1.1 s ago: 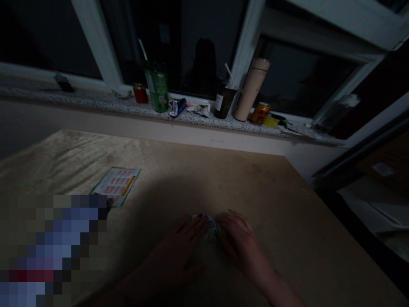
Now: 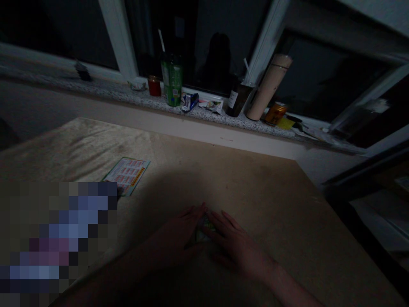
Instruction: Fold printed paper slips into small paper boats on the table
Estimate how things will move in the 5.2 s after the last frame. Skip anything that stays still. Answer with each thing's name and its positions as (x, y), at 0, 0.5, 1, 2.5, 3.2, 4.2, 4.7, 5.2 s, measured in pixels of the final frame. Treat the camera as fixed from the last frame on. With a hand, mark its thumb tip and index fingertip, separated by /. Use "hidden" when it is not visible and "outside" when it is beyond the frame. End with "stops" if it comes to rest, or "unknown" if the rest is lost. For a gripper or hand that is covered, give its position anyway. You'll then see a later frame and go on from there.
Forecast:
left hand: (201, 245)/(208, 210) (199, 239)/(209, 212) (199, 228)/(210, 213) (192, 273)/(204, 232) (194, 275)/(203, 232) (196, 277)/(203, 232) (193, 276)/(204, 232) (195, 274)/(204, 232)
right hand: (216, 256)/(202, 229) (214, 257)/(202, 229) (213, 259)/(202, 229) (215, 241)/(210, 218) (214, 237)/(210, 213) (221, 260)/(210, 236) (217, 236)/(208, 215) (217, 229)/(209, 214)

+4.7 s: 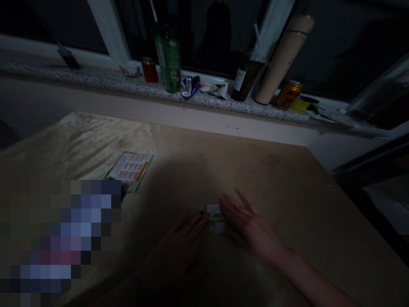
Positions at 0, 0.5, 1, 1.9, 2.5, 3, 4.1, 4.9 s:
left hand: (206, 268)/(214, 225) (207, 266)/(214, 225) (205, 259)/(215, 222) (205, 257)/(214, 225) (204, 262)/(220, 230) (207, 277)/(223, 238) (208, 268)/(213, 220) (201, 271)/(212, 232)
right hand: (228, 228)/(218, 208) (228, 222)/(218, 207) (232, 222)/(229, 225) (236, 222)/(232, 221) (225, 220)/(219, 214) (219, 208)/(215, 205) (221, 247)/(211, 227) (224, 226)/(220, 206)

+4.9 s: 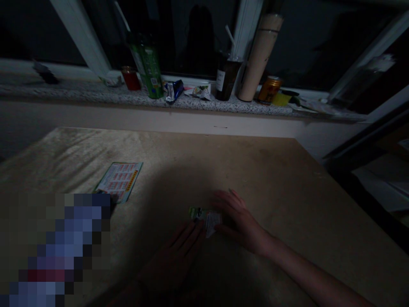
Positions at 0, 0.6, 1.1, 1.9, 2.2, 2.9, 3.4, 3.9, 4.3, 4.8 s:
left hand: (199, 275)/(207, 234) (206, 290)/(208, 232) (204, 286)/(208, 233) (201, 286)/(210, 236) (202, 283)/(211, 237) (200, 283)/(207, 233) (205, 283)/(207, 239) (202, 277)/(209, 239) (203, 288)/(207, 239) (203, 289)/(206, 238)
right hand: (217, 227)/(212, 207) (210, 215)/(207, 194) (209, 215)/(206, 193) unknown

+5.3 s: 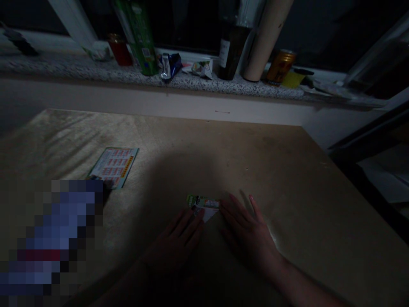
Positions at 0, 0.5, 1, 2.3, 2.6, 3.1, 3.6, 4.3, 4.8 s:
green and white printed paper slip: (203, 206) (203, 206) (202, 207) (206, 195) (205, 194) (207, 199) (205, 198) (205, 196) (203, 195)
left hand: (195, 258)/(204, 226) (199, 265)/(205, 226) (205, 278)/(206, 225) (218, 252)/(215, 209) (218, 251)/(215, 208) (218, 248)/(213, 208) stops
right hand: (226, 227)/(218, 207) (221, 244)/(205, 222) (217, 243)/(201, 225) (220, 201)/(211, 186) (221, 202)/(212, 189) (219, 206)/(210, 192) (218, 209)/(208, 191) (217, 208)/(209, 190) (216, 214)/(206, 197)

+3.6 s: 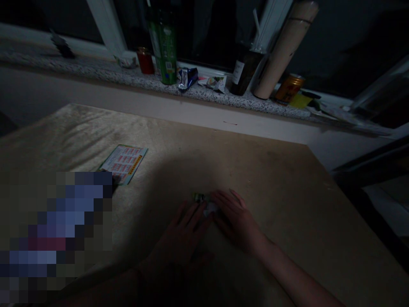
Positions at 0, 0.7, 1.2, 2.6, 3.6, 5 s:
left hand: (213, 256)/(213, 216) (213, 255)/(214, 215) (214, 256)/(214, 216) (210, 259)/(212, 217) (210, 259)/(214, 216) (224, 243)/(215, 203)
right hand: (218, 216)/(210, 198) (217, 216)/(211, 196) (215, 222)/(208, 203) (214, 228)/(206, 202) (221, 228)/(215, 205) (221, 229)/(214, 206)

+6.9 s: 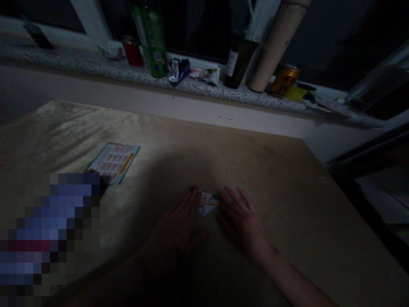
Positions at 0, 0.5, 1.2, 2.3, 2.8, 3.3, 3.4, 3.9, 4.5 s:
green and white printed paper slip: (207, 202) (206, 203) (208, 209) (209, 211) (207, 211) (207, 207) (207, 206) (207, 209) (208, 213)
left hand: (209, 233)/(200, 196) (210, 230)/(203, 196) (208, 221)/(209, 205) (210, 224)/(209, 208) (207, 214)/(205, 211) (209, 205)/(208, 216) (210, 206)/(208, 216) (210, 208)/(209, 215) (211, 211)/(209, 218)
right hand: (222, 216)/(216, 201) (219, 214)/(213, 203) (216, 219)/(211, 208) (220, 216)/(213, 213) (218, 214)/(220, 219) (218, 211)/(221, 221) (218, 210)/(221, 222) (232, 202)/(217, 221) (220, 212)/(209, 217)

